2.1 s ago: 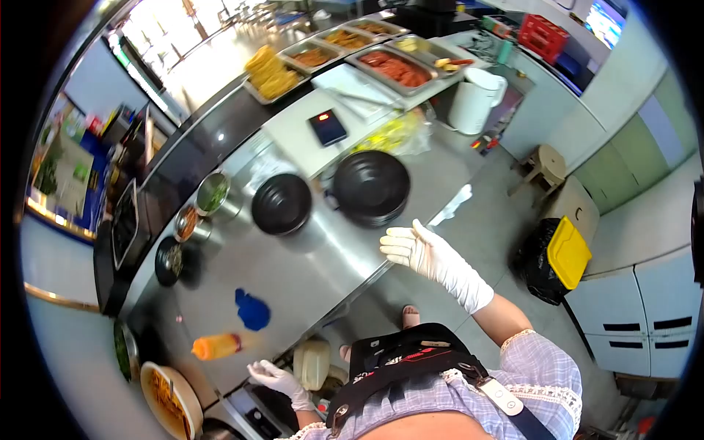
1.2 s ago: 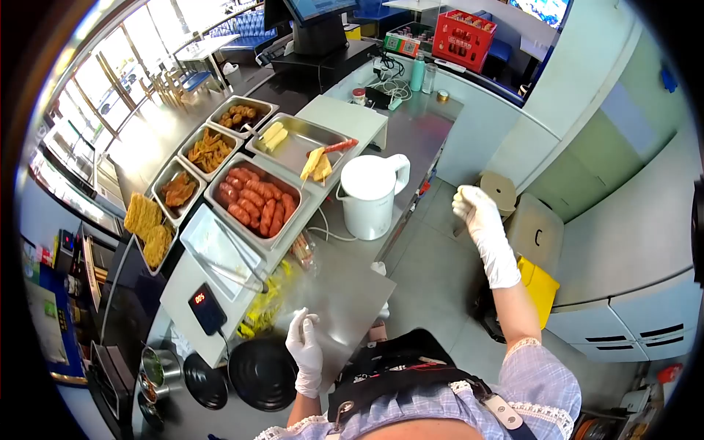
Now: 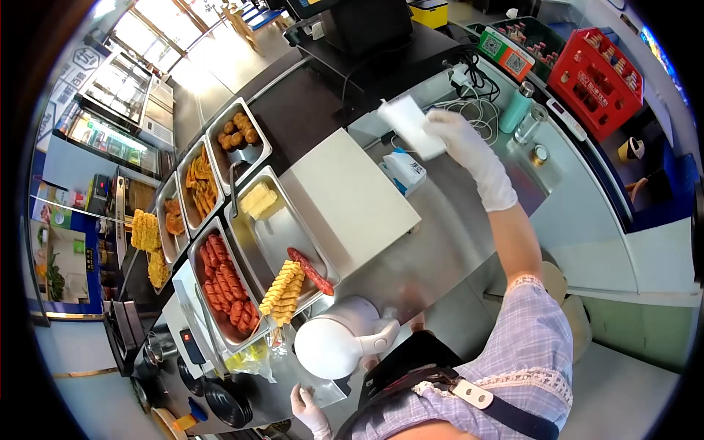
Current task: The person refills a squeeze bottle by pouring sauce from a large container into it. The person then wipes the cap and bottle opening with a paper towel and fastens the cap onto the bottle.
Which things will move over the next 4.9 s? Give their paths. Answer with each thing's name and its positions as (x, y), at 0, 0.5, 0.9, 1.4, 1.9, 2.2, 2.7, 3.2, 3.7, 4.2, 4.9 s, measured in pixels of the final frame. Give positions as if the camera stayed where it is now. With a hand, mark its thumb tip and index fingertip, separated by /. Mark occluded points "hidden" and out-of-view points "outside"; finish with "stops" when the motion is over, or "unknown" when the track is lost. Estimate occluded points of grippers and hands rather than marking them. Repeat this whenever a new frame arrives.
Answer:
white paper towels: (409, 124) (394, 160) (396, 159) (405, 127) (250, 420) outside outside outside outside (204, 435) (184, 421)
left hand: (302, 390)/(300, 384) (310, 389)/(309, 384) (312, 396)/(311, 391) (315, 413)/(315, 408) outside outside outside outside outside outside/(197, 438) (183, 427)/(175, 428)
right hand: (425, 127)/(421, 129) (391, 175)/(394, 168) (406, 156)/(409, 155) (413, 130)/(408, 130) outside/(241, 439) outside outside outside outside (195, 438)/(198, 437) (182, 432)/(168, 422)

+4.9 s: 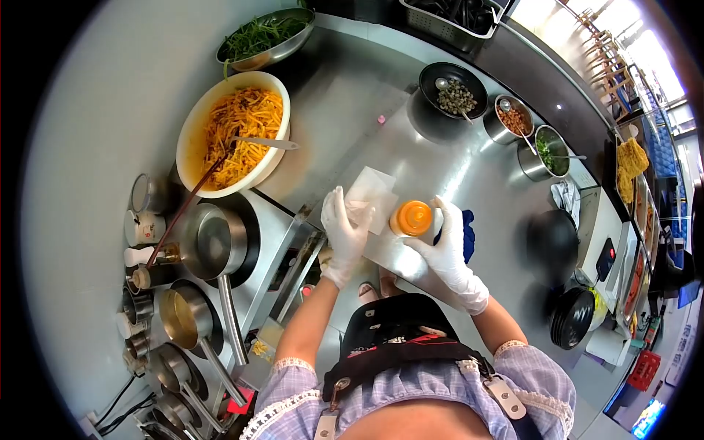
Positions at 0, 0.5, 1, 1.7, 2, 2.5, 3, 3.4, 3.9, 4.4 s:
orange squeeze bottle: (405, 221) (409, 221) (418, 225) (395, 260) (390, 252) (384, 259) (370, 272) (396, 247) (417, 221) (417, 221)
orange nozzle cap: (415, 217) (421, 217) (432, 214) (415, 223) (407, 215) (406, 225) (375, 197) (365, 198) stops
left hand: (375, 214)/(343, 188) (423, 233)/(386, 195) (433, 239)/(398, 189) (398, 263)/(413, 231) (397, 256)/(397, 226) (392, 264)/(392, 233) (370, 286)/(378, 247) (405, 265)/(385, 219) (419, 251)/(384, 210) (306, 328)/(303, 322)
right hand: (411, 240)/(438, 198) (413, 231)/(435, 192) (425, 230)/(445, 186) (425, 243)/(407, 184) (408, 239)/(405, 184) (414, 249)/(392, 200) (376, 216)/(366, 173) (409, 203)/(411, 172) (455, 235)/(462, 212) (355, 306)/(354, 298)

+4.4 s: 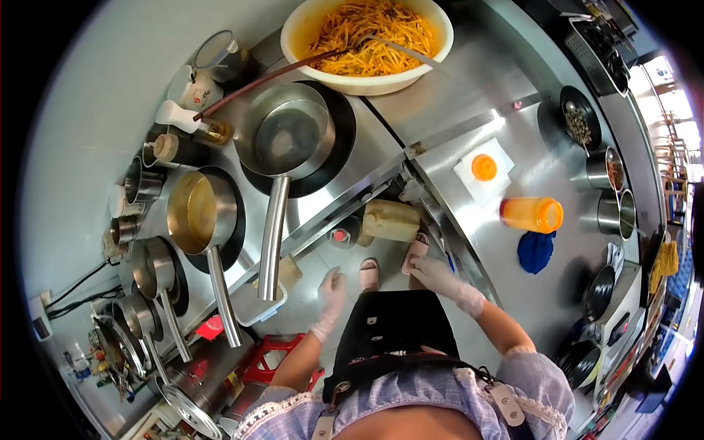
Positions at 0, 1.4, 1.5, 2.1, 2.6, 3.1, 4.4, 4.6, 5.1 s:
large plastic sauce jug: (391, 220) (443, 334) (454, 346) (493, 367) (493, 363) (495, 361) (557, 421) (572, 412) (601, 355)
small yellow jug cap: hidden (411, 318) (429, 325) (485, 339) (484, 340) (486, 343) (367, 138) stops
left hand: (343, 277)/(340, 269) (403, 336)/(427, 325) (418, 343)/(443, 329) (489, 361)/(488, 340) (482, 359)/(507, 329) (472, 362)/(511, 351) (408, 164)/(373, 135) (509, 246)/(501, 191) (545, 236)/(536, 189)
right hand: (414, 273)/(414, 264) (444, 348)/(455, 334) (455, 360)/(467, 348) (494, 388)/(505, 378) (498, 381)/(506, 373) (499, 383)/(508, 372) outside/(593, 422) (584, 439)/(606, 409) (621, 366)/(631, 340)

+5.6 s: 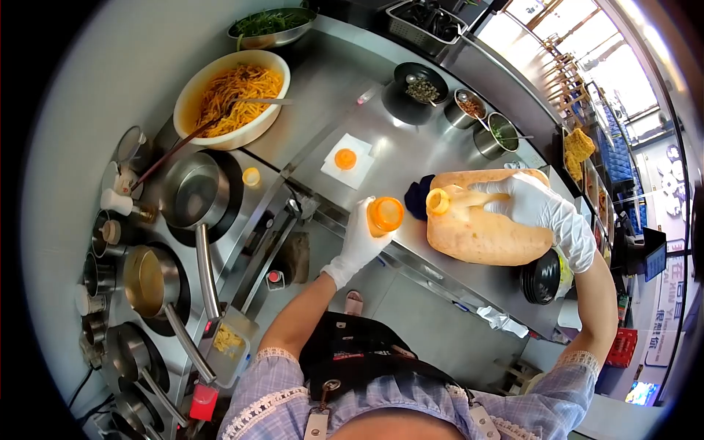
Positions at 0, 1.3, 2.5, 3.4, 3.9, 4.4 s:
orange squeeze bottle: (383, 217) (341, 256) stops
large plastic sauce jug: (487, 218) (411, 250) (399, 252) stops
left hand: (390, 228)/(373, 199) (350, 264)/(332, 242) (346, 270)/(328, 251) stops
right hand: (492, 208)/(477, 191) (370, 261)/(379, 252) (358, 263)/(359, 256) (357, 264)/(358, 255) (357, 262)/(358, 254) (354, 260)/(354, 251)

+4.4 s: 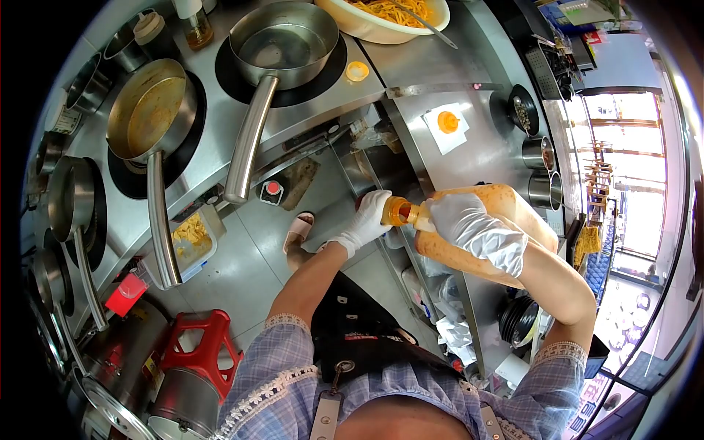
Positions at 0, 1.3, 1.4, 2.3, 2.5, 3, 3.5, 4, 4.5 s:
orange squeeze bottle: (391, 210) (389, 210) (389, 210) (395, 210) (400, 213) (452, 217) (506, 225) (500, 165) (489, 159)
large plastic sauce jug: (484, 234) (482, 234) (482, 234) (485, 231) (491, 235) (535, 250) (562, 268) (573, 298) (527, 303)
left hand: (391, 221)/(390, 193) (391, 221)/(388, 192) (392, 221)/(389, 192) (395, 223)/(394, 193) (399, 226)/(400, 194) (450, 233)/(458, 198) (504, 242)/(517, 208) (505, 186)/(507, 156) (491, 168)/(486, 126)
right hand: (437, 219)/(438, 210) (437, 219)/(438, 211) (437, 220)/(437, 212) (443, 219)/(441, 211) (456, 221)/(453, 216) (533, 249)/(526, 236) (569, 270)/(567, 257) (599, 320)/(597, 301) (556, 335)/(550, 321)

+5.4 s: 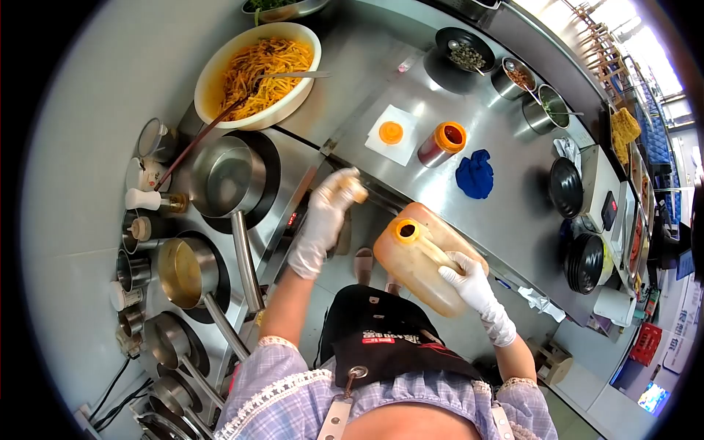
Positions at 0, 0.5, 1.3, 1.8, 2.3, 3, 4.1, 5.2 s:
large plastic sauce jug: (429, 260) (417, 261) (410, 269) (409, 270) (411, 272) (413, 274) (402, 266) (352, 222)
small yellow jug cap: (356, 191) (376, 232) (364, 245) (370, 253) (369, 255) (371, 256) (401, 259) hidden
left hand: (356, 188)/(358, 178) (383, 239)/(375, 223) (376, 255)/(363, 237) (368, 254)/(369, 238) (376, 249)/(359, 242) (380, 253)/(362, 252) (356, 298)/(350, 287) (336, 327)/(327, 323)
right hand: (439, 272)/(442, 260) (416, 270)/(421, 257) (404, 275)/(410, 264) (402, 276)/(407, 270) (403, 279)/(409, 272) (402, 285)/(408, 275) (425, 279)/(431, 274) (351, 235)/(354, 230)

